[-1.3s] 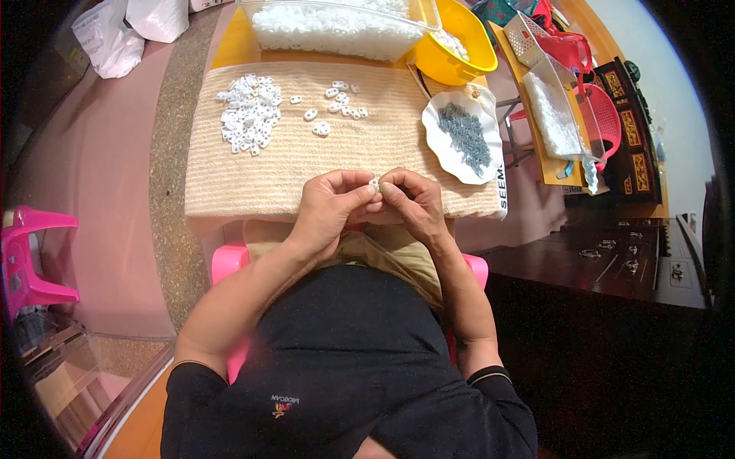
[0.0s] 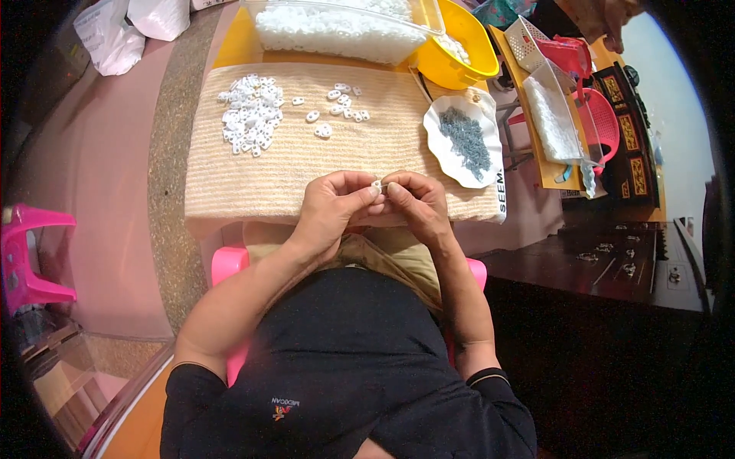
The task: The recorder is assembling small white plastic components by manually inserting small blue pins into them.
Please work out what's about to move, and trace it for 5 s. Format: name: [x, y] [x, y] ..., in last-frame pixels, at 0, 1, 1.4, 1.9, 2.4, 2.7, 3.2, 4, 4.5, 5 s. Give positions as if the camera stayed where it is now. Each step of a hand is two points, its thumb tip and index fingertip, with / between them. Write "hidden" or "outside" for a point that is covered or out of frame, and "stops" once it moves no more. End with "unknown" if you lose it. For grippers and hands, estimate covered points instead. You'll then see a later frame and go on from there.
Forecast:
small white plastic component: [377, 186] [374, 187] [375, 187] [369, 178] [364, 174] [364, 172] [361, 170] stops
white oval two-hole plastic piece: [324, 130] [324, 130] [324, 130] [324, 130] [324, 130] [325, 131] [333, 131] [341, 126] [372, 149] [371, 167]
left hand: [374, 188]/[377, 183] [374, 191]/[375, 184] [372, 192]/[372, 183] [366, 180]/[367, 174] [362, 178]/[363, 171] [359, 175]/[359, 168] [359, 174]/[358, 167] stops
right hand: [392, 186]/[383, 187] [384, 187]/[377, 193] [384, 189]/[377, 193] [397, 154]/[393, 155] [358, 127]/[356, 117] [336, 133]/[334, 124] [335, 135]/[333, 127] [345, 134]/[344, 117] [375, 157]/[371, 141] [375, 176]/[368, 159]

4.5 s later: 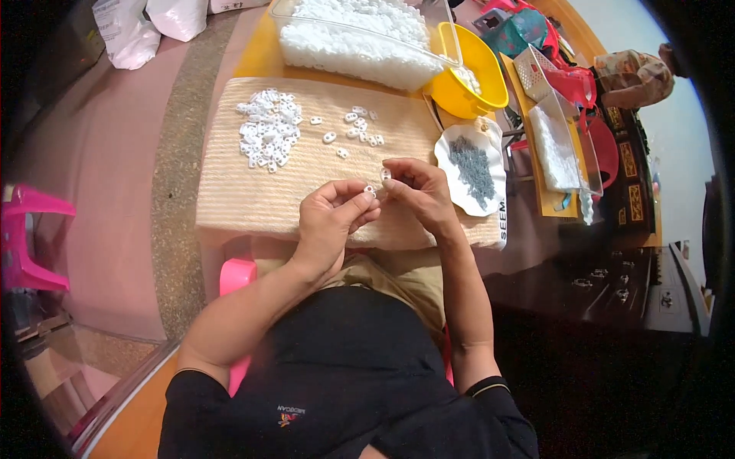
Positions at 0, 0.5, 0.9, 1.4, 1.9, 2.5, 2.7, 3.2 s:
white oval two-hole plastic piece: [386, 174] [384, 192] [388, 193] [387, 196] stops
left hand: [366, 195]/[365, 187] [368, 198]/[366, 191] [368, 201]/[368, 194] [369, 202]/[368, 195] [371, 204]/[371, 196] stops
right hand: [388, 182]/[384, 166] [387, 201]/[381, 184] [389, 202]/[383, 185] [390, 205]/[384, 188] [388, 209]/[381, 189] stops

